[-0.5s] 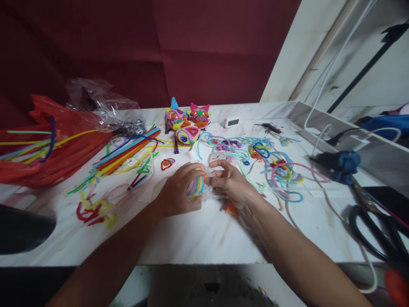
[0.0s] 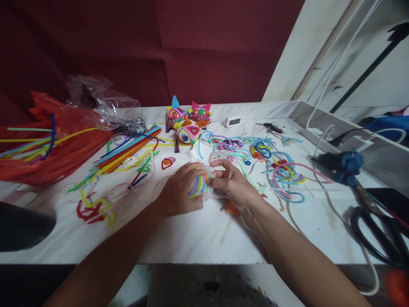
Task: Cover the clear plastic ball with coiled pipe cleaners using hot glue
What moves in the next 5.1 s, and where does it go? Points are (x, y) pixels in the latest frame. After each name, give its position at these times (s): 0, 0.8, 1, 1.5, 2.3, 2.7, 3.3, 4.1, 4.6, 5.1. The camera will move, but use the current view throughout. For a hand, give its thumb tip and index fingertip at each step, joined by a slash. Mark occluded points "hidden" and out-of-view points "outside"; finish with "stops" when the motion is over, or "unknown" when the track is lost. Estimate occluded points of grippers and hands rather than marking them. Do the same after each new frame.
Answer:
clear plastic ball with coiled pipe cleaners: (199, 182) (199, 182) (200, 181) (199, 181) (188, 175) (190, 176) (190, 177) (187, 172) (188, 169) (189, 168)
left hand: (198, 195)/(206, 174) (197, 194)/(207, 174) (196, 195)/(206, 174) (197, 195)/(206, 174) (190, 178)/(188, 162) (190, 176)/(188, 162) (189, 176)/(188, 162) (187, 168)/(183, 157) (189, 165)/(186, 156) unknown
right hand: (203, 182)/(212, 165) (206, 183)/(213, 165) (205, 182)/(213, 165) (203, 184)/(213, 165) (215, 168)/(217, 168) (193, 185)/(199, 184) (198, 183)/(199, 186) (201, 184)/(199, 184) (199, 182)/(200, 184) (195, 186)/(198, 185)

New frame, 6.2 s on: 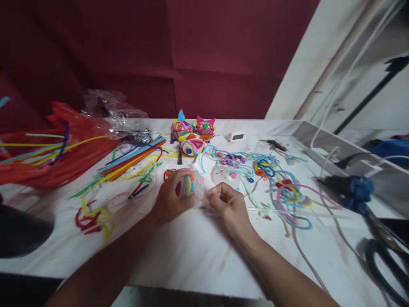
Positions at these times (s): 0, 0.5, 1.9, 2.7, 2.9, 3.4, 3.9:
clear plastic ball with coiled pipe cleaners: (190, 188) (193, 189) (197, 190) (192, 186) (194, 186) (203, 174) (206, 177)
left hand: (191, 196)/(192, 176) (189, 197)/(195, 178) (197, 202)/(206, 188) (194, 196)/(201, 181) (194, 196)/(202, 182) (201, 185)/(214, 170) (204, 187)/(217, 174)
right hand: (206, 194)/(211, 199) (205, 191)/(208, 194) (205, 192)/(206, 190) (198, 191)/(202, 167) (202, 191)/(204, 168) (213, 179)/(219, 158) (214, 182)/(223, 162)

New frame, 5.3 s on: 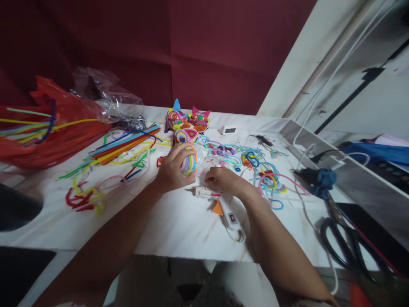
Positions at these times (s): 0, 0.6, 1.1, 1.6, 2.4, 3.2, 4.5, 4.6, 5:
short pink-red pipe cleaner scrap: (215, 195) (215, 195) (215, 195) (215, 195) (216, 193) (217, 192) (287, 214) (301, 222) (260, 215)
left hand: (190, 171)/(197, 153) (190, 170)/(197, 153) (191, 170)/(196, 153) (190, 170)/(196, 153) (190, 171)/(196, 153) (192, 172)/(197, 154) (198, 170)/(201, 152) stops
right hand: (202, 184)/(206, 185) (201, 184)/(204, 181) (198, 187)/(202, 186) (209, 174)/(209, 176) (222, 195)/(222, 199) (217, 196)/(218, 199) (296, 216)/(290, 222) (308, 220)/(305, 230) (267, 221)/(266, 221)

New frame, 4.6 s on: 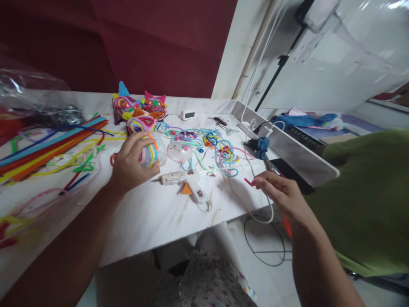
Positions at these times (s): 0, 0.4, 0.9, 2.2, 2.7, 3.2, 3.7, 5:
short pink-red pipe cleaner scrap: (249, 182) (222, 186) hidden hidden hidden hidden hidden hidden
right hand: (252, 178)/(252, 187) (227, 189)/(227, 190) (238, 175)/(239, 180) (288, 133)/(288, 135) unknown

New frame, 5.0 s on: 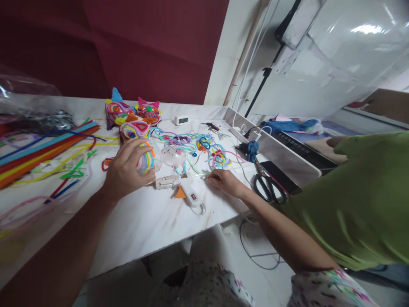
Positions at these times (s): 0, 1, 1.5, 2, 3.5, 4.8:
clear plastic ball with coiled pipe cleaners: (147, 159) (147, 158) (147, 157) (148, 158) (144, 166) (129, 175)
left hand: (150, 164)/(152, 149) (152, 163)/(153, 148) (149, 172)/(153, 146) (148, 170)/(152, 145) (143, 171)/(151, 159) (132, 180)/(135, 166)
right hand: (204, 179)/(210, 182) (241, 168)/(242, 172) (267, 129)/(266, 127) unknown

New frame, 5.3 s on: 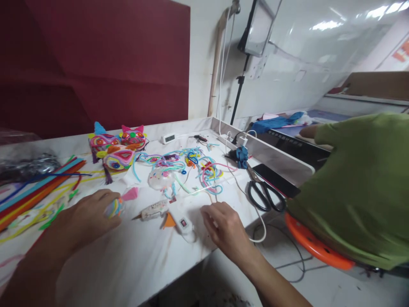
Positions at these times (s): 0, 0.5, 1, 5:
clear plastic ball with coiled pipe cleaners: (112, 209) (118, 215) (114, 229) (119, 239)
left hand: (113, 211)/(116, 198) (118, 219)/(125, 202) (113, 241)/(125, 218) outside
right hand: (206, 212)/(200, 217) (242, 200)/(236, 203) (243, 214)/(240, 217) unknown

